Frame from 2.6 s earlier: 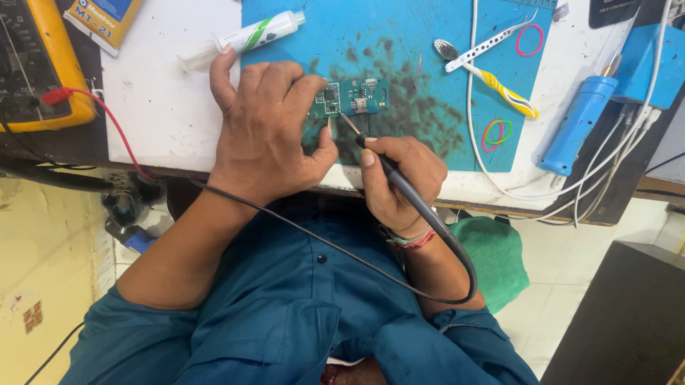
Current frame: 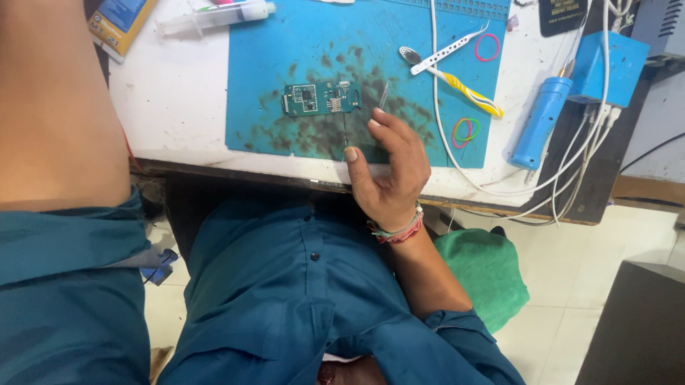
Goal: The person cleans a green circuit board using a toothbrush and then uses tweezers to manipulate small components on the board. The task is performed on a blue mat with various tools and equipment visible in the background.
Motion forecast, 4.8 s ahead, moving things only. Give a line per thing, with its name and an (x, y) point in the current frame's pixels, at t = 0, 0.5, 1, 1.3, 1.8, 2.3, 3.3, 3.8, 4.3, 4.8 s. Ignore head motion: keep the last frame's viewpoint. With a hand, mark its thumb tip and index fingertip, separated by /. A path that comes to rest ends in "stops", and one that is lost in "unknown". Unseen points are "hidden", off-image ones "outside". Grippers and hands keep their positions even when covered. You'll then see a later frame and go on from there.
yellow and white toothbrush: (452, 80) (452, 80) (452, 80) (461, 86) (521, 92) (370, 117) (342, 143) (340, 144) (340, 139) (350, 145)
right hand: (352, 147)/(374, 123) (349, 147)/(368, 127) (392, 135)/(406, 112) (462, 95)/(473, 85) (526, 111)/(525, 80) (384, 145)/(370, 116) (331, 139)/(312, 110) (326, 143)/(301, 112) (323, 132)/(301, 109) (331, 140)/(315, 122)

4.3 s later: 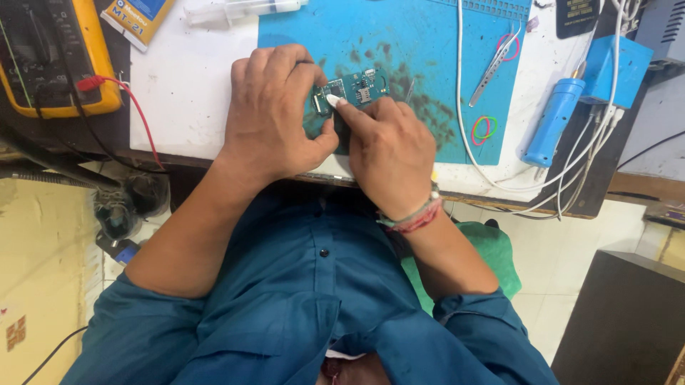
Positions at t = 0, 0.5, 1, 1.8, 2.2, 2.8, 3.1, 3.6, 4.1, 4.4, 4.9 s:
right hand: (356, 126)/(337, 102) (363, 135)/(349, 116) (349, 123)/(338, 101) (354, 120)/(344, 107) stops

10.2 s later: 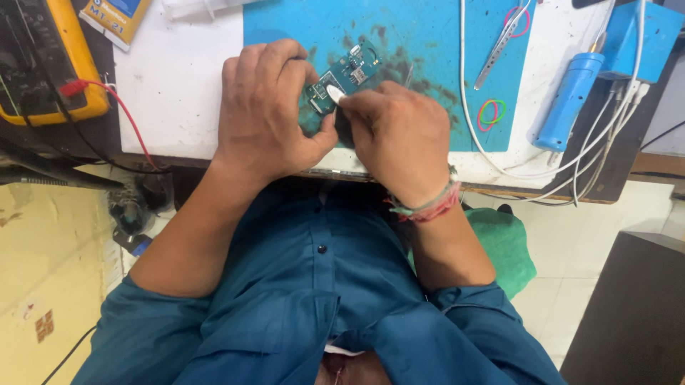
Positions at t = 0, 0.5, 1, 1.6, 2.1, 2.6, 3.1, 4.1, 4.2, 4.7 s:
yellow and white toothbrush: (375, 127) (371, 126) (369, 125) (374, 129) (368, 127) (369, 128) (373, 126) (458, 121) (465, 123) (407, 99)
left hand: (323, 117)/(306, 82) (323, 118)/(305, 83) (324, 119)/(307, 84) (327, 117)/(307, 81) (327, 120)/(307, 82) (328, 122)/(309, 85) (324, 120)/(309, 84) (332, 116)/(307, 91) (333, 117)/(308, 92) (341, 128)/(327, 96)
right hand: (349, 110)/(346, 105) (344, 111)/(340, 105) (343, 110)/(340, 100) (344, 114)/(342, 106) (341, 113)/(335, 106) (342, 111)/(339, 105) (348, 111)/(344, 104) (471, 114)/(512, 87) (485, 130)/(536, 114) (411, 119)/(412, 99)

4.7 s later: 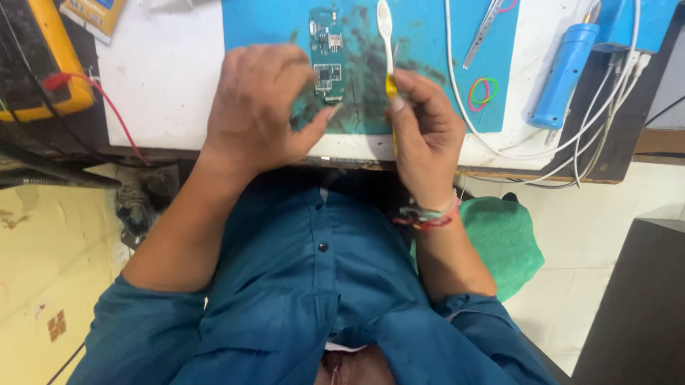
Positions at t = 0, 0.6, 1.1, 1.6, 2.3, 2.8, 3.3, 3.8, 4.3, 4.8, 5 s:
yellow and white toothbrush: (391, 81) (368, 121) (366, 120) (364, 118) (363, 99) (369, 110) (366, 114) (368, 116) (365, 109) stops
left hand: (325, 115)/(308, 83) (330, 108)/(316, 73) (332, 106)/(322, 67) (334, 104)/(323, 67) (336, 102)/(327, 63) (338, 108)/(329, 62) (338, 108)/(333, 38) (334, 105)/(339, 56) (331, 105)/(337, 69) (337, 122)/(337, 66) (340, 130)/(337, 64)
right hand: (396, 102)/(395, 82) (369, 139)/(364, 113) (371, 145)/(361, 110) (372, 144)/(360, 112) (362, 121)/(358, 89) (372, 133)/(364, 101) (367, 131)/(361, 102) (371, 137)/(360, 103) (370, 130)/(359, 99) stops

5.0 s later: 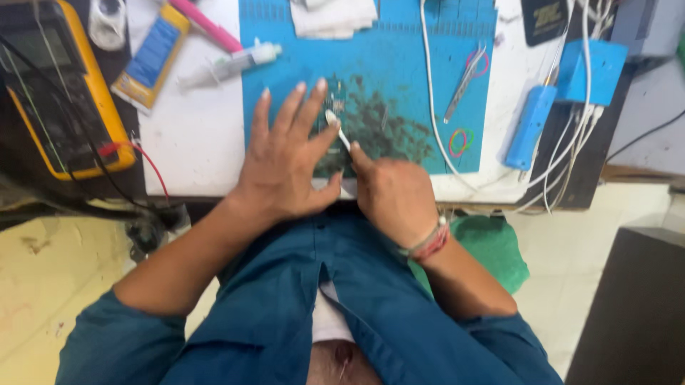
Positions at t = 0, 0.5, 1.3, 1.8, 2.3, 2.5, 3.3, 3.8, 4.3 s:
yellow and white toothbrush: (356, 155) (356, 154) (356, 155) (349, 152) (393, 139) (380, 138) (363, 147) (361, 148) (374, 140)
left hand: (338, 178)/(333, 124) (336, 176)/(333, 123) (334, 168)/(331, 124) (334, 160)/(327, 122) (328, 157)/(312, 105) (329, 154)/(310, 103) (329, 154)/(316, 99) (327, 152)/(317, 100) (320, 152)/(319, 101)
right hand: (363, 177)/(354, 148) (362, 178)/(351, 148) (363, 175)/(354, 150) (353, 167)/(345, 149) (386, 147)/(395, 132) (381, 145)/(382, 130) (364, 161)/(352, 143) (362, 158)/(351, 144) (378, 155)/(369, 131)

